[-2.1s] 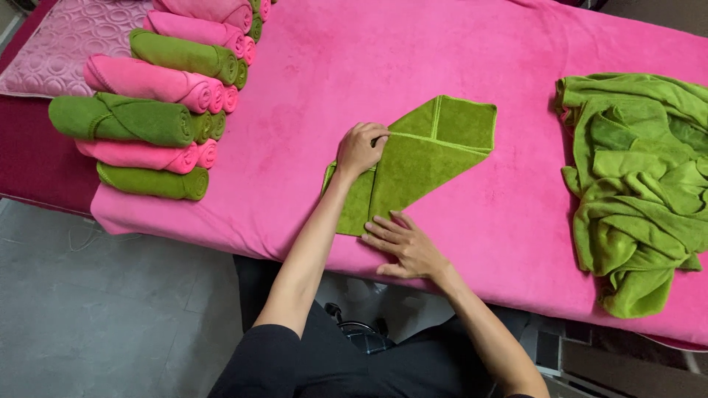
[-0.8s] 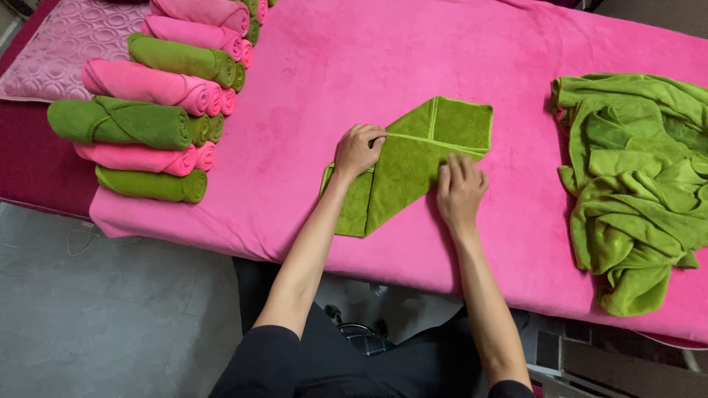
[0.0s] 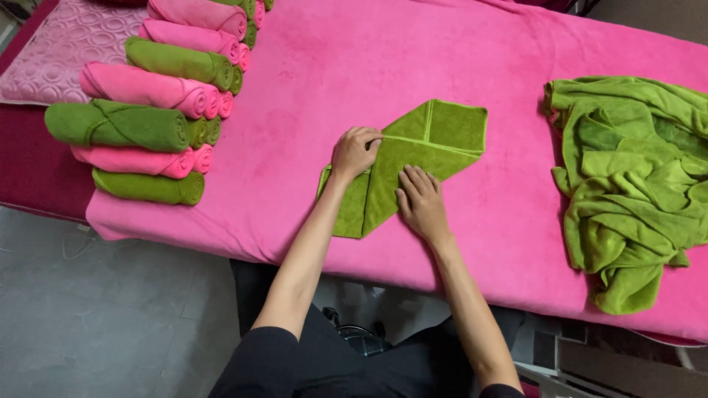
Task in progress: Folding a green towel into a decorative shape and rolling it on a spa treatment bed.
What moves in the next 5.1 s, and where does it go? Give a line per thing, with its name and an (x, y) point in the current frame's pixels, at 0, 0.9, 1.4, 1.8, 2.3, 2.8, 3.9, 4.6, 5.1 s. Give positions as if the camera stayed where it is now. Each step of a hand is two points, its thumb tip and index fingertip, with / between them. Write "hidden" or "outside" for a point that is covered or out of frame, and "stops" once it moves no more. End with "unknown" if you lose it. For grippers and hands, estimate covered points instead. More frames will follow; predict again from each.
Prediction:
green towel: (400, 167) (404, 169) (402, 171) (401, 171) (400, 171) (398, 173) (382, 181) (389, 175) (397, 166)
left hand: (379, 142)/(384, 139) (375, 139)/(381, 136) (367, 234)/(371, 224) (383, 248)/(380, 212) (366, 218)/(370, 210) (359, 231)/(363, 230) (281, 149)/(292, 137) (424, 105)/(430, 97) (344, 229)/(366, 205)
right hand: (399, 188)/(400, 172) (424, 191)/(409, 173) (423, 195)/(409, 175) (420, 196)/(409, 174) (414, 200)/(407, 173) (418, 189)/(411, 171) (361, 203)/(364, 188) (414, 168)/(421, 157) (418, 234)/(411, 197)

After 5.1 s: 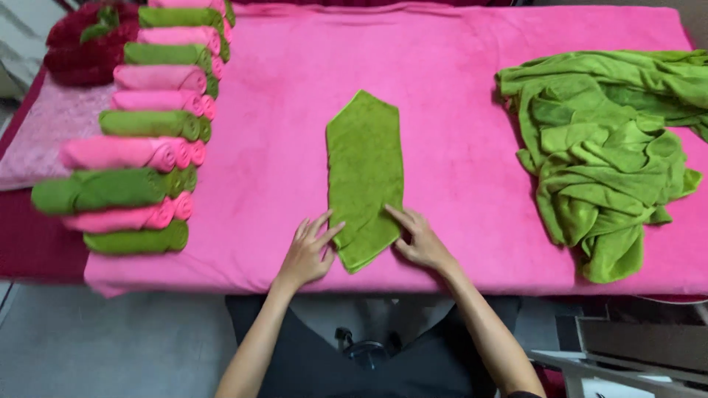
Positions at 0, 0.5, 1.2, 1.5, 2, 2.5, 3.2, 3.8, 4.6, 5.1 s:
green towel: (365, 179) (366, 176) (367, 179) (368, 178) (366, 189) (365, 190) (366, 187) (369, 185) (368, 194) (367, 193)
left hand: (328, 248)/(343, 221) (332, 238)/(349, 221) (343, 248)/(352, 224) (343, 247)/(356, 226) (347, 264)/(355, 239) (364, 297)/(368, 271) (366, 230)/(358, 203) (351, 155)/(347, 141) (359, 98)/(353, 88) (369, 97)/(364, 88)
right hand: (397, 240)/(383, 206) (403, 227)/(393, 211) (394, 245)/(384, 225) (397, 240)/(387, 226) (392, 254)/(383, 248) (384, 274)/(376, 263) (367, 227)/(374, 205) (390, 138)/(396, 128) (397, 112)/(400, 105) (397, 110)/(398, 99)

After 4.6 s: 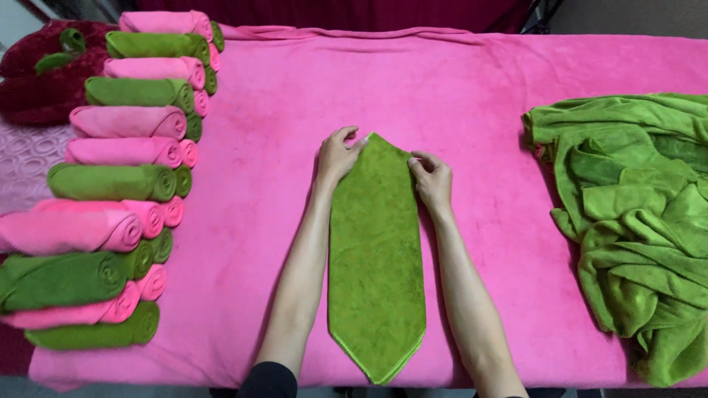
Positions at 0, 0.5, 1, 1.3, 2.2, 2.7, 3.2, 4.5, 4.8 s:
left hand: (367, 143)/(359, 130) (378, 142)/(372, 129) (372, 142)/(377, 123) (372, 142)/(379, 134) (346, 153)/(341, 142) (338, 160)/(334, 152) (338, 157)/(324, 134) (369, 168)/(370, 147) (366, 165)/(354, 144)
right hand: (411, 160)/(413, 150) (411, 159)/(412, 145) (409, 160)/(407, 153) (409, 160)/(405, 154) (391, 166)/(390, 159) (390, 167)/(389, 150) (363, 161)/(365, 144) (392, 155)/(386, 149) (393, 161)/(387, 151)

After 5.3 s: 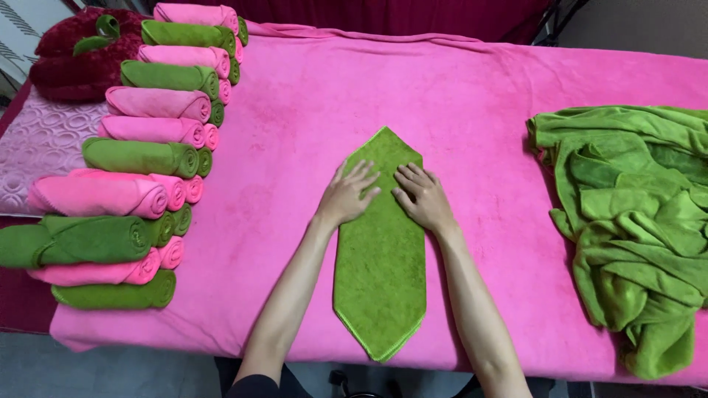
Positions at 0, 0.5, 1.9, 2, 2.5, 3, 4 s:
left hand: (378, 183)/(379, 165) (370, 215)/(373, 198) (340, 222)/(345, 214) (341, 221)/(345, 213) (338, 227)/(342, 223) (337, 227)/(340, 225) (356, 209)/(355, 184)
right hand: (398, 183)/(396, 169) (403, 201)/(399, 183) (395, 208)/(394, 185) (395, 207)/(396, 184) (397, 203)/(403, 182) (403, 200)/(405, 186) (396, 205)/(404, 184)

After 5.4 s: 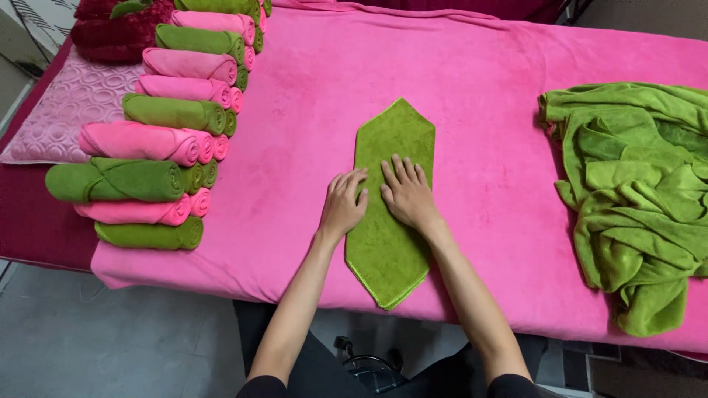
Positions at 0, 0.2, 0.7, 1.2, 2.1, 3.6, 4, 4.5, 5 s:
left hand: (366, 191)/(369, 178) (364, 189)/(366, 171) (400, 193)/(396, 167) (395, 226)/(392, 195) (381, 275)/(389, 247) (381, 281)/(378, 265) (381, 268)/(375, 261) (378, 260)/(373, 253) (383, 267)/(381, 258)
right hand: (382, 186)/(383, 166) (377, 185)/(379, 161) (387, 210)/(384, 186) (388, 234)/(387, 204) (408, 310)/(390, 275) (396, 282)/(395, 273) (401, 265)/(399, 264) (404, 260)/(406, 259) (405, 265)/(395, 260)

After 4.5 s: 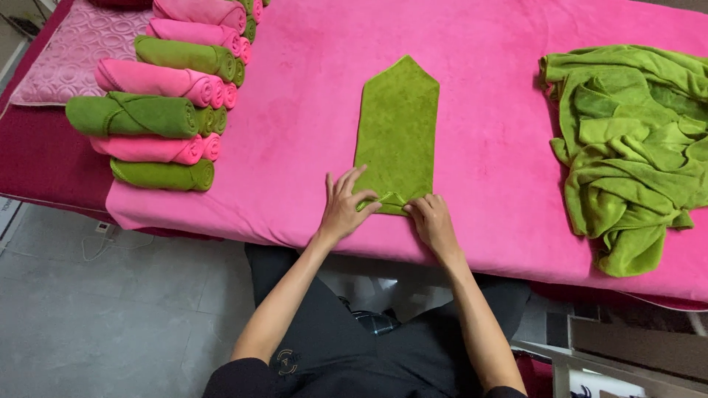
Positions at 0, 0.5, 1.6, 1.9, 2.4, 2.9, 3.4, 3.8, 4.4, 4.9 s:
green towel: (396, 142) (397, 138) (396, 134) (398, 131) (398, 127) (397, 124) (399, 123) (398, 121) stops
left hand: (382, 206)/(377, 200) (386, 212)/(385, 204) (387, 196)/(385, 193) (389, 196)/(385, 189) (380, 184)/(373, 171) (370, 167)/(368, 166) (387, 185)/(385, 165) (387, 171)/(383, 165) (383, 156)/(371, 157) (381, 141)/(368, 149)
right hand: (406, 206)/(408, 206) (407, 210)/(398, 206) (401, 198)/(401, 192) (399, 197)/(403, 192) (407, 183)/(406, 179) (400, 187)/(404, 176) (407, 169)/(406, 169) (393, 175)/(401, 166) (398, 150)/(407, 166) (389, 157)/(394, 154)

